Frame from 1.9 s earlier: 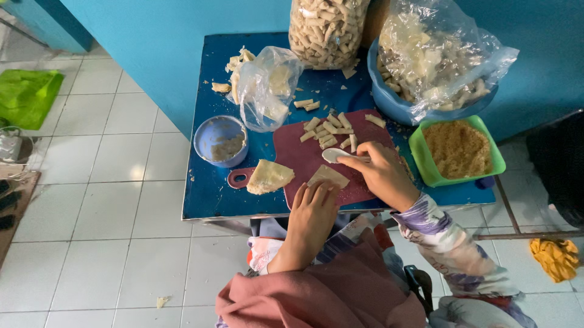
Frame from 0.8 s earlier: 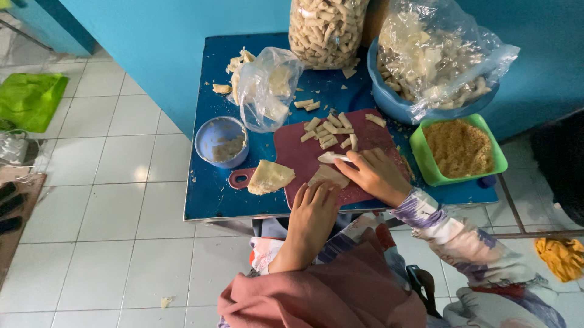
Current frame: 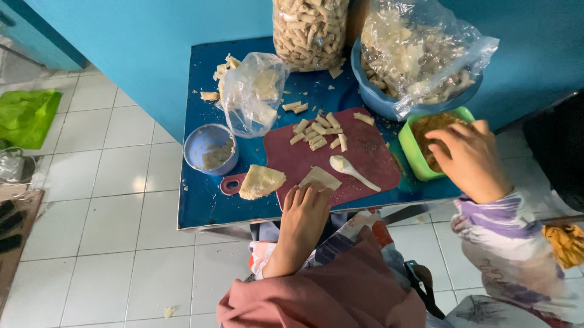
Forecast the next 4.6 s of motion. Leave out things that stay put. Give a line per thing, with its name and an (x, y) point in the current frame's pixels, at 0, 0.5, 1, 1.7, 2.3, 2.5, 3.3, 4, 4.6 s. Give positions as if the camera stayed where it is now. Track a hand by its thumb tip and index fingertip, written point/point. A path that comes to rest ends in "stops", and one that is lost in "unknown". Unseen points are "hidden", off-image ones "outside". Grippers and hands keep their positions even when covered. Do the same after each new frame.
left hand: (328, 206)/(329, 188) (313, 195)/(311, 187) (308, 189)/(298, 184) (308, 190)/(303, 190) (313, 188)/(308, 186) (313, 188)/(308, 182) (318, 186)/(316, 180) (315, 191)/(311, 184) (312, 187)/(307, 185)
right hand: (430, 149)/(429, 139) (436, 151)/(435, 150) (363, 161)/(367, 161) (315, 188)/(315, 181) (323, 184)/(321, 179) (329, 183)/(333, 175) (328, 180)/(331, 174) (329, 189)/(321, 181) (321, 199)/(323, 179)

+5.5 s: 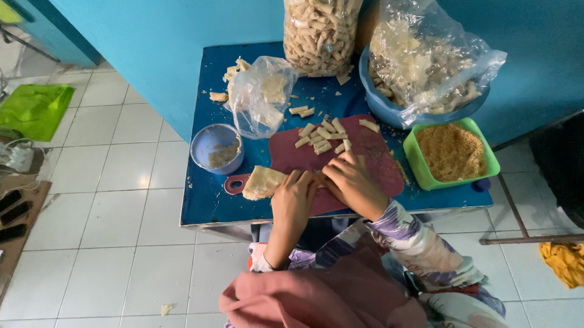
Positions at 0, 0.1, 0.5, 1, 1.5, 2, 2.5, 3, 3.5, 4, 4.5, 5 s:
white plastic spoon: (348, 172) (348, 172) (348, 172) (348, 172) (348, 172) (348, 172) (348, 172) (348, 172) (348, 172) (348, 172) (347, 166) (333, 176)
thin pastry wrapper: (319, 177) (320, 176) (321, 178) (320, 173) (316, 169) (328, 130) hidden hidden hidden hidden hidden hidden
thin pastry wrapper: hidden hidden hidden hidden hidden hidden (275, 177) (275, 176) (258, 175) (243, 168) (327, 186) (323, 190)
left hand: (315, 183)/(314, 181) (316, 181)/(313, 177) (319, 189)/(319, 179) (312, 187)/(315, 173) (283, 189)/(284, 163) (281, 188)/(274, 177) (278, 182)/(275, 181) (279, 180)/(275, 179) (248, 175)/(244, 173) (246, 177)/(239, 172) (331, 206)/(337, 192) (316, 212)/(324, 198)
right hand: (325, 183)/(324, 172) (328, 184)/(326, 171) (328, 191)/(323, 177) (328, 179)/(323, 167) (327, 180)/(320, 161) (339, 140)/(331, 120) (305, 193)/(293, 180) (303, 190)/(293, 179) (298, 194)/(285, 182) (341, 175)/(338, 165) (364, 175)/(349, 164) (340, 185)/(323, 176)

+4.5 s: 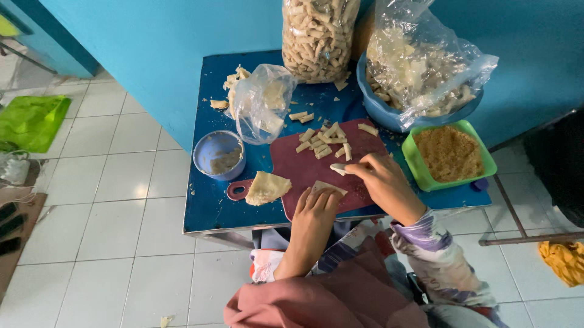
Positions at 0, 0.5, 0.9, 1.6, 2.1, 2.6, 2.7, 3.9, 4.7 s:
white plastic spoon: (348, 169) (334, 179) (338, 162) (354, 175) stops
left hand: (332, 210)/(337, 197) (317, 217)/(325, 203) (317, 216)/(324, 202) (315, 218)/(322, 205) (309, 216)/(315, 207) (300, 206)/(293, 203) (303, 206)/(296, 205) (314, 201)/(312, 199) (317, 201)/(316, 195)
right hand: (363, 178)/(348, 168) (340, 189)/(323, 181) (348, 177)/(337, 166) (433, 156)/(435, 147) (425, 162)/(426, 155) (392, 166)/(393, 165) (368, 176)/(370, 175) (334, 197)/(336, 190) (322, 202)/(324, 191)

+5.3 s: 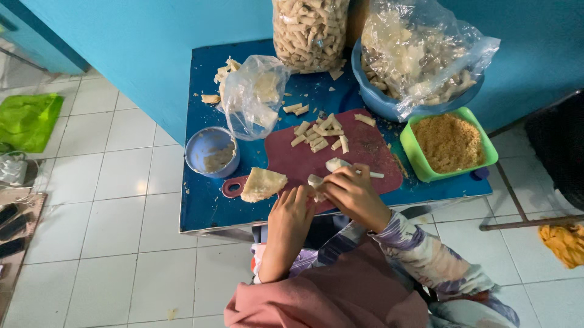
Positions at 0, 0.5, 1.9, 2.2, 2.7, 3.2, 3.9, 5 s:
thin pastry wrapper: (317, 187) (314, 184) (314, 183) (311, 182) (308, 180) (308, 135) hidden hidden
thin pastry wrapper: hidden hidden hidden hidden hidden hidden (269, 181) (281, 173)
left hand: (316, 203)/(310, 196) (312, 191)/(307, 190) (312, 192)/(307, 175) (309, 188)/(307, 183) (270, 190)/(269, 168) (274, 191)/(270, 183) (259, 182)/(258, 182) (281, 186)/(269, 181)
right hand: (324, 196)/(321, 186) (320, 194)/(318, 186) (319, 189)/(316, 179) (323, 193)/(315, 179) (318, 186)/(308, 171) (319, 156)/(304, 137) (288, 193)/(277, 181) (290, 186)/(295, 183)

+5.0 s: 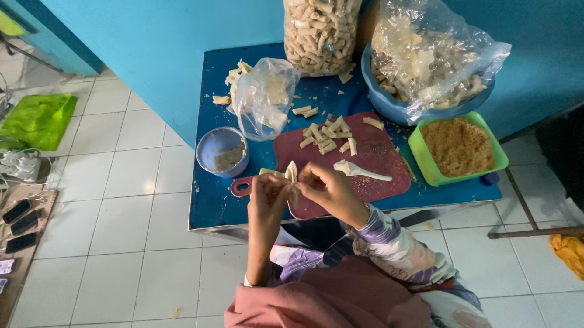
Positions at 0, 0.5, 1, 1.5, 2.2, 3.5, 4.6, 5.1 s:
thin pastry wrapper: (288, 174) (258, 187) (267, 185) (337, 193) stops
thin pastry wrapper: (293, 172) (286, 180) (274, 180) stops
left hand: (288, 187)/(276, 182) (240, 185)/(234, 181) (274, 183)/(268, 173) (335, 210)/(326, 196) (324, 195)/(321, 191) (322, 195)/(319, 192) (320, 194)/(314, 188) (320, 193)/(314, 192)
right hand: (297, 187)/(302, 185) (298, 178)/(302, 170) (338, 170)/(335, 161) (363, 175)/(346, 170) (364, 179)/(346, 167) (358, 181)/(347, 176) (376, 177)/(367, 167) (438, 163)/(442, 152)

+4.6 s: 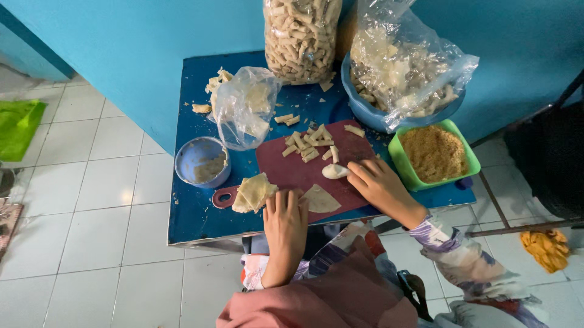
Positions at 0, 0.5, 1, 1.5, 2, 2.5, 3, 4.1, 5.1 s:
left hand: (304, 201)/(298, 195) (305, 200)/(298, 199) (305, 204)/(299, 197) (303, 207)/(300, 200) (318, 215)/(301, 196) (317, 215)/(300, 197) (308, 207)/(302, 196) (312, 219)/(306, 209) (311, 203)/(307, 200)
right hand: (358, 183)/(350, 174) (417, 167)/(420, 157) (419, 162)/(421, 160) (336, 189)/(339, 187) (322, 212)/(315, 204) (322, 201)/(323, 196) (331, 204)/(335, 198) (326, 217)/(318, 204) (319, 207)/(316, 200)

